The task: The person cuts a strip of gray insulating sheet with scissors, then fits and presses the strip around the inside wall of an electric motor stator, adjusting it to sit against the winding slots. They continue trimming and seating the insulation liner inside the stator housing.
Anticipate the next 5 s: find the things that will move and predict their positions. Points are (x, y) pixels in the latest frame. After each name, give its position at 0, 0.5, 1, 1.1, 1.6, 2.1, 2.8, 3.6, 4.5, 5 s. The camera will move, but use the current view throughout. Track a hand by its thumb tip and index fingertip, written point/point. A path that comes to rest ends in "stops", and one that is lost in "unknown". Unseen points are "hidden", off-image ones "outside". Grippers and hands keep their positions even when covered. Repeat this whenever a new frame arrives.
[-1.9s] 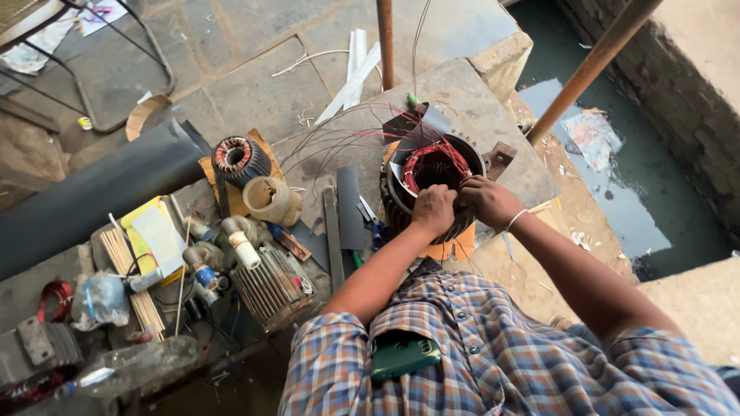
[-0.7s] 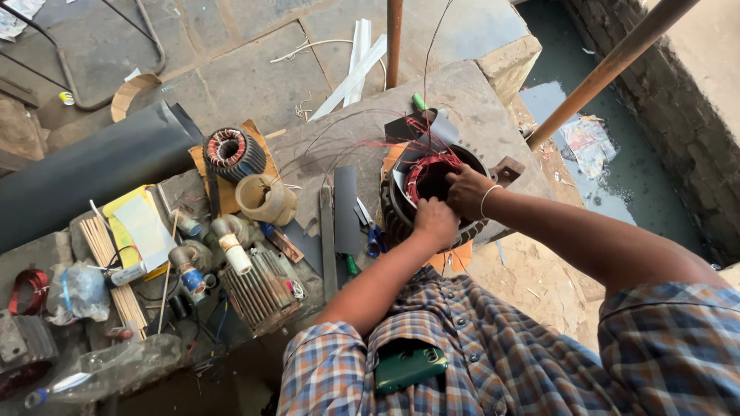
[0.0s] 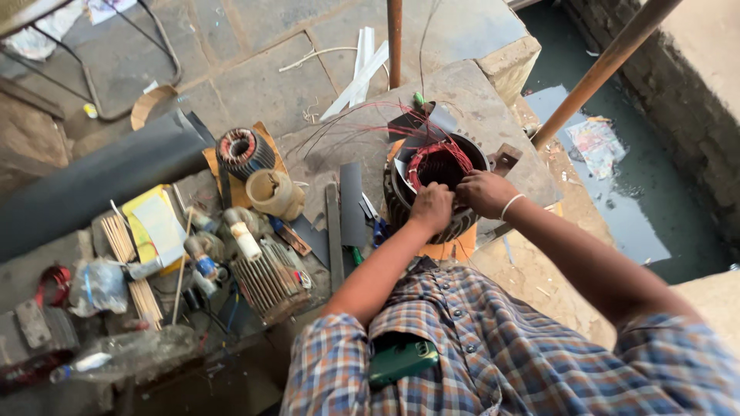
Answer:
white insulating sheet: (401, 171) (401, 171) (401, 171) (401, 171) (401, 171) (401, 171) hidden hidden (435, 170) (471, 148)
left hand: (451, 199)/(451, 201) (447, 201)/(450, 197) (446, 209)/(440, 210) (440, 210)/(440, 211) (442, 202)/(441, 205) (444, 195)/(445, 192) (421, 174)/(422, 175) (420, 180)/(421, 179) (411, 193)/(413, 168) (454, 212)/(458, 198)
right hand: (462, 203)/(461, 198) (461, 208)/(458, 203) (455, 208)/(462, 208) (457, 211)/(464, 210) (453, 214)/(453, 208) (451, 205)/(445, 199) (426, 197)/(419, 186) (426, 201)/(417, 186) (455, 189)/(460, 188) (490, 205)/(482, 184)

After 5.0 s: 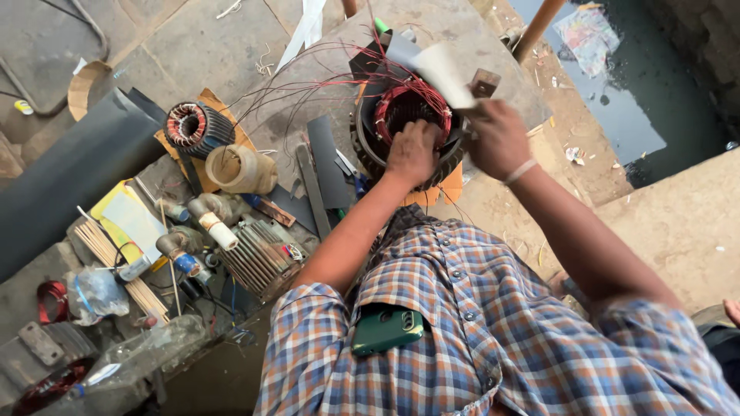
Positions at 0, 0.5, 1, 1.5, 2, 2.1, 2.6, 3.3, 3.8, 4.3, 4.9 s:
blue-handled scissors: (357, 180) (357, 180) (357, 180) (357, 180) (357, 180) (357, 180) (357, 180) (357, 183) (350, 180) (446, 154) (436, 168)
white insulating sheet: (443, 75) (428, 77) (478, 117) (311, 219) (283, 204) stops
left hand: (435, 151)/(437, 135) (440, 147)/(433, 146) (475, 183)/(462, 157) (317, 221)/(293, 219) (425, 164)/(430, 154) (437, 150)/(441, 150) (404, 151)/(413, 142) (376, 180)/(357, 178) (368, 203)/(357, 177) (373, 163)/(380, 150) (383, 146)/(385, 150)
right hand: (471, 138)/(460, 116) (457, 135)/(441, 115) (490, 154)/(506, 124) (477, 168)/(482, 139) (451, 151)/(445, 145) (452, 149)/(446, 146) (447, 149)/(441, 142) (454, 195)/(451, 187) (394, 217)/(386, 191) (458, 189)/(459, 161) (462, 195)/(461, 169)

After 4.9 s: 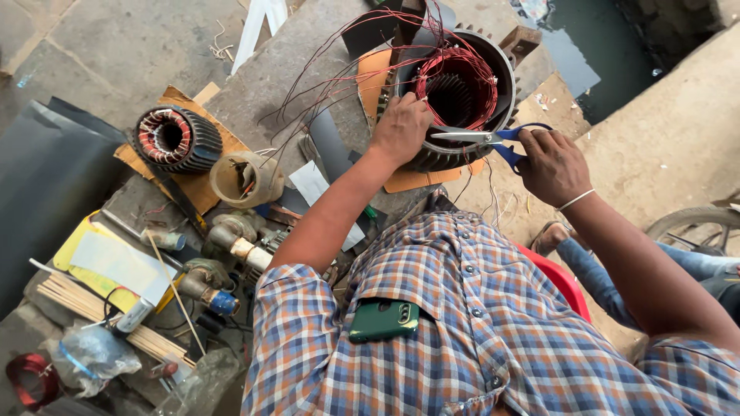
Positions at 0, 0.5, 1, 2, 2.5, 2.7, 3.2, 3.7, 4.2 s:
blue-handled scissors: (491, 138) (491, 136) (483, 144) (452, 150) (433, 135) (423, 125) (499, 216) (546, 223) (471, 189)
long curved gray insulating strip: (416, 25) (417, 25) (414, 35) (414, 29) (419, 20) (417, 19) (414, 17) (311, 78) (299, 71)
left hand: (421, 122)/(422, 126) (422, 121)/(423, 125) (402, 115)/(409, 114) (389, 130)/(410, 123) (393, 129)/(421, 98) (401, 125)/(418, 93) (381, 98)/(408, 91) (363, 155)/(367, 143) (448, 141)/(451, 136)
right hand: (520, 162)/(519, 135) (515, 161)/(515, 135) (510, 167)/(514, 148) (460, 178)/(471, 163) (446, 145)/(444, 134) (427, 136)/(432, 131) (508, 249)/(520, 237) (528, 246)/(520, 242) (467, 202)/(446, 209)

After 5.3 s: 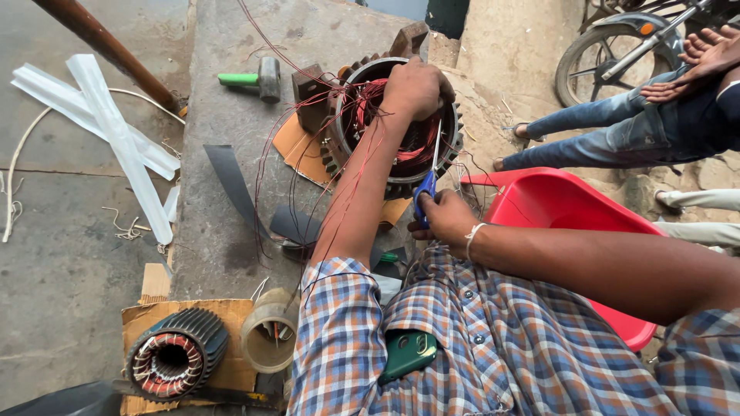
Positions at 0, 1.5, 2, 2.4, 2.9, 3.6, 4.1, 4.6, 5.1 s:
blue-handled scissors: (430, 177) (462, 140) (462, 139) (529, 132) (516, 99) (454, 71) stops
left hand: (438, 100)/(448, 100) (437, 95)/(436, 98) (433, 96)/(434, 93) (437, 111)/(436, 96) (416, 254)/(410, 247) (411, 141)/(411, 138) (414, 143)/(412, 138) (412, 144)/(411, 128) (409, 146)/(410, 130)
right hand: (421, 193)/(424, 206) (440, 128)/(461, 150) (441, 127)/(457, 150) (540, 147)/(522, 157) (527, 114)/(511, 101) (480, 50)/(461, 43) (473, 53)/(453, 48) stops

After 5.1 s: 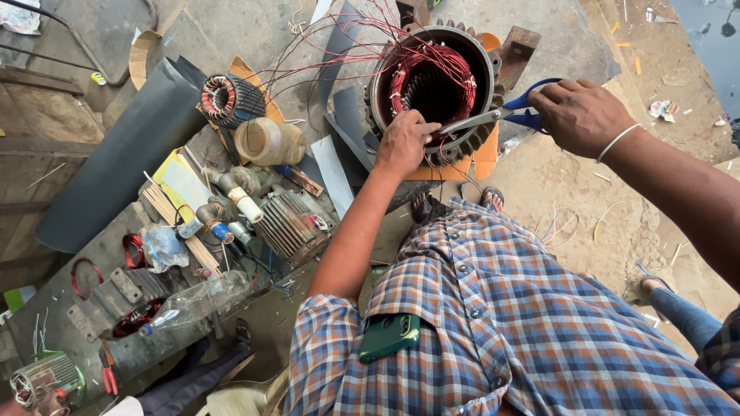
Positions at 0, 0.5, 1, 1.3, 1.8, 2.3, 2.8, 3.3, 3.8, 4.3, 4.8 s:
blue-handled scissors: (502, 113) (504, 112) (502, 114) (511, 118) (503, 122) (496, 123) (490, 124) (485, 125) (484, 122) (478, 124) (475, 130)
left hand: (426, 135)/(439, 126) (425, 135)/(440, 125) (430, 134)/(440, 123) (427, 138)/(438, 119) (417, 119)/(427, 116) (409, 128)/(416, 119) (406, 125)/(417, 121) (408, 128)/(415, 125) (409, 128)/(416, 126) (405, 123)/(416, 99) (404, 115)/(424, 87)
right hand: (537, 114)/(526, 95) (537, 118)/(527, 97) (530, 122)/(522, 102) (548, 132)/(542, 106) (538, 138)/(534, 115) (530, 139)/(523, 118) (522, 139)/(519, 118) (517, 138)/(513, 121) (512, 138)/(510, 118) (506, 140)/(506, 119) (505, 152)/(501, 126)

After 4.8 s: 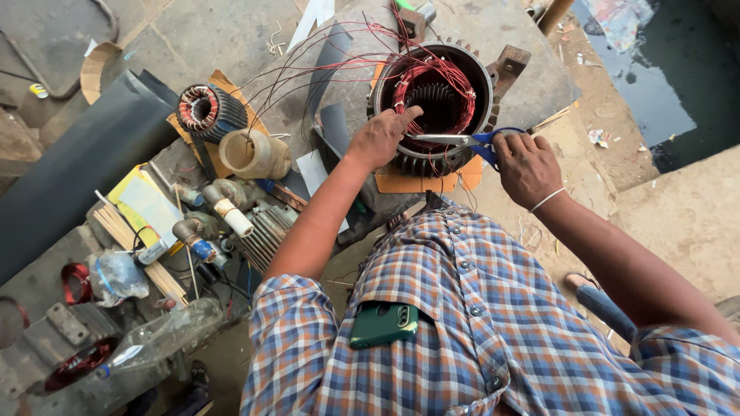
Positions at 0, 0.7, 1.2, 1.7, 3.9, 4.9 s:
blue-handled scissors: (472, 140) (462, 151) (462, 156) (465, 159) (542, 103) (374, 163)
left hand: (404, 125)/(428, 96) (402, 124)/(426, 114) (403, 125)/(425, 116) (366, 112)/(381, 107) (619, 202)/(632, 181) (331, 225)/(311, 212)
right hand: (501, 160)/(497, 135) (486, 173)/(487, 155) (481, 184)/(484, 161) (484, 184)/(485, 163) (522, 85)/(520, 89) (366, 172)/(372, 162)

